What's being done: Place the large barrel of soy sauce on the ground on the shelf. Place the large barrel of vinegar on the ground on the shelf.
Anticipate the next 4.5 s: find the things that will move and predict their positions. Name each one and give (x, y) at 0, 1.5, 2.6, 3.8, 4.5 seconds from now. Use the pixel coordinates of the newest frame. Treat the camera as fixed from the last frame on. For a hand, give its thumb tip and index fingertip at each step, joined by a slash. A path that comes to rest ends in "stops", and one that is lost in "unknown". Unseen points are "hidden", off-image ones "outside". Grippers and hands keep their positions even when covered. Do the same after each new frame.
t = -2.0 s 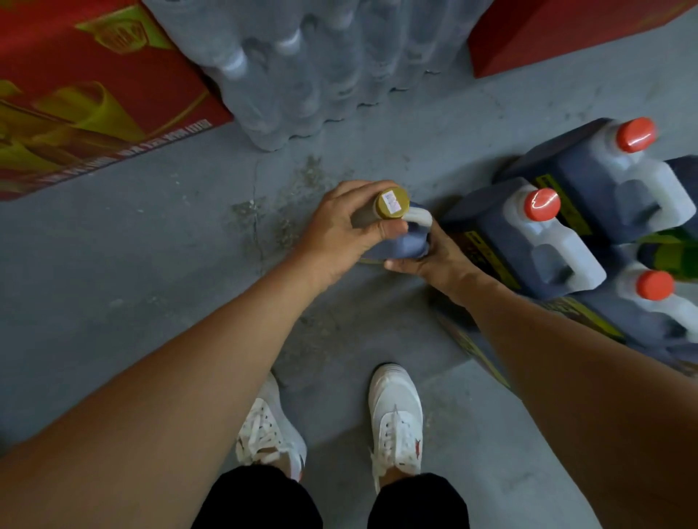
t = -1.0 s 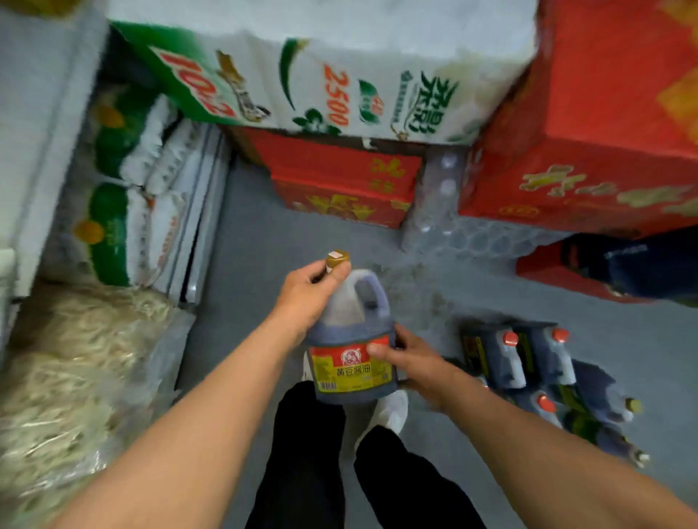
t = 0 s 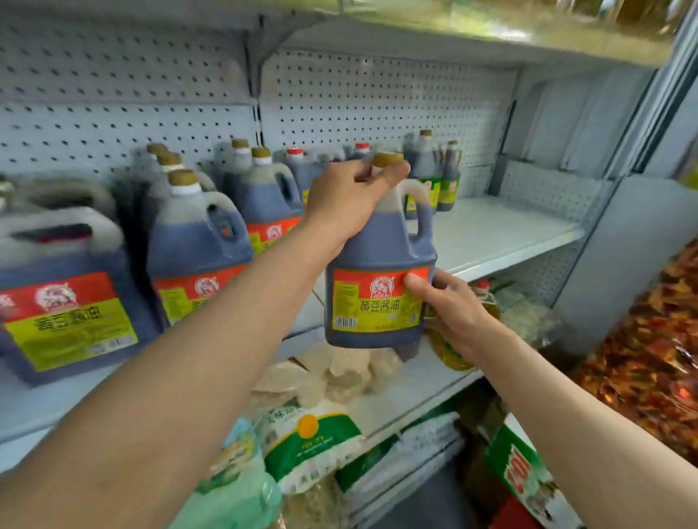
gold-capped soy sauce jug: (380, 267) (293, 244) hidden hidden hidden
left hand: (409, 161)/(393, 187) (301, 172)/(278, 167) outside outside outside
right hand: (403, 283)/(398, 275) (315, 246)/(319, 241) outside unknown

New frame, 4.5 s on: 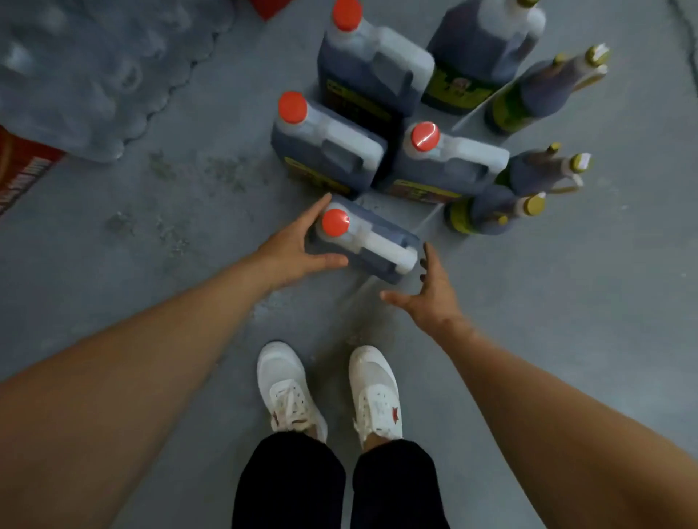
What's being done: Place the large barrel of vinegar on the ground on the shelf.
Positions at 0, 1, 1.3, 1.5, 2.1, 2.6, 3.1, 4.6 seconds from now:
red-capped vinegar jug: (365, 242) (371, 238) (347, 284) (332, 328) (252, 463) hidden hidden hidden
left hand: (347, 258)/(328, 195) (345, 230)/(343, 196) (332, 248)/(324, 251) (299, 280)/(307, 292) (157, 528)/(181, 418) unknown
right hand: (378, 294)/(425, 244) (377, 279)/(391, 243) (366, 312)/(368, 286) (354, 345)/(355, 326) (289, 484)/(317, 410) unknown

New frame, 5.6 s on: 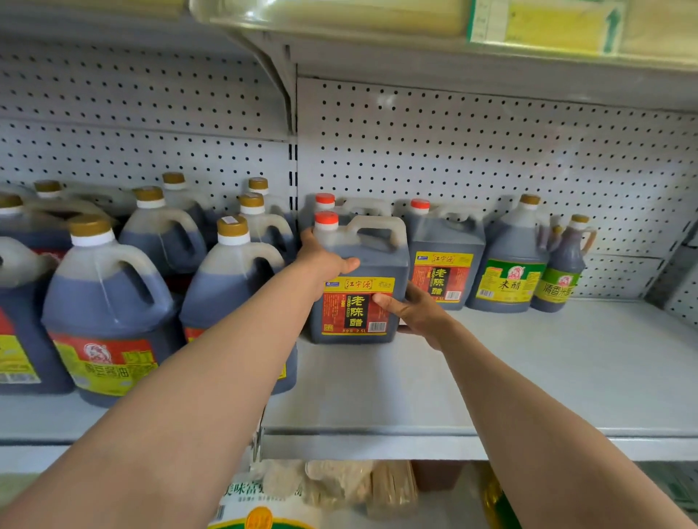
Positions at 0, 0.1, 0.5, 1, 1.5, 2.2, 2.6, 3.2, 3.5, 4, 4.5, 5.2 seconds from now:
left hand: (358, 264)/(323, 237) (359, 262)/(320, 242) (396, 324)/(347, 270) outside unknown
right hand: (376, 296)/(378, 284) (378, 296)/(387, 285) (434, 367)/(471, 352) outside unknown

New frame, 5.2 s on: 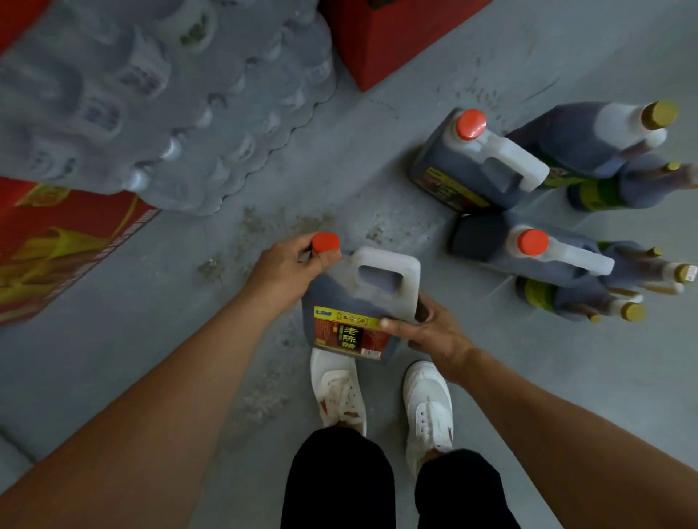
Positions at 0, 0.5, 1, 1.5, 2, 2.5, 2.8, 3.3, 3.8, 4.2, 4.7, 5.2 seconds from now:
red-capped vinegar jug: (360, 303) (325, 421) hidden hidden hidden hidden hidden hidden hidden hidden hidden hidden
left hand: (345, 252)/(334, 245) (218, 363)/(226, 332) unknown
right hand: (380, 328)/(388, 295) (367, 493)/(374, 380) unknown

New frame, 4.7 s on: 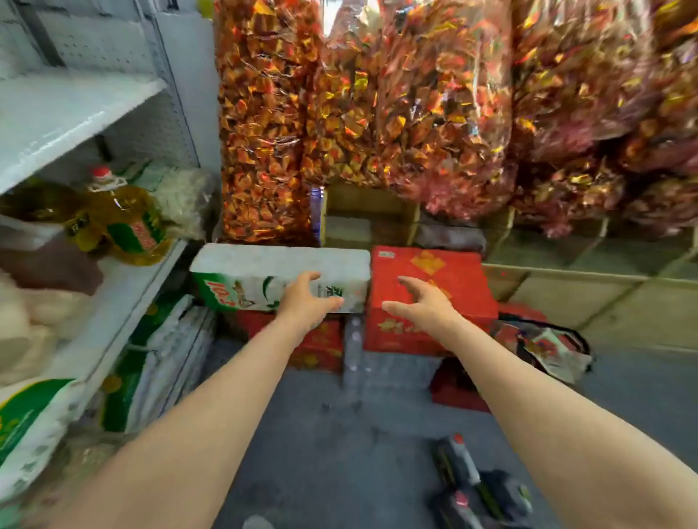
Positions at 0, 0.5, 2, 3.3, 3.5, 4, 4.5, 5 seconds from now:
red-capped vinegar jug: (456, 510) (456, 510) (454, 514) (420, 473) (423, 469) (425, 466) (425, 466) (418, 475)
left hand: (343, 297)/(319, 275) (501, 414)/(480, 379) (444, 498)/(452, 484) (410, 458)/(412, 445) (415, 452)/(415, 442) (419, 443)/(419, 439) (421, 442)/(423, 437) (415, 446)/(414, 444)
right hand: (381, 306)/(397, 278) (555, 434)/(569, 417) (448, 515)/(491, 524) (418, 495)/(433, 478) (420, 492)/(434, 477) (421, 487)/(432, 474) (423, 486)/(432, 475) (417, 499)/(422, 493)

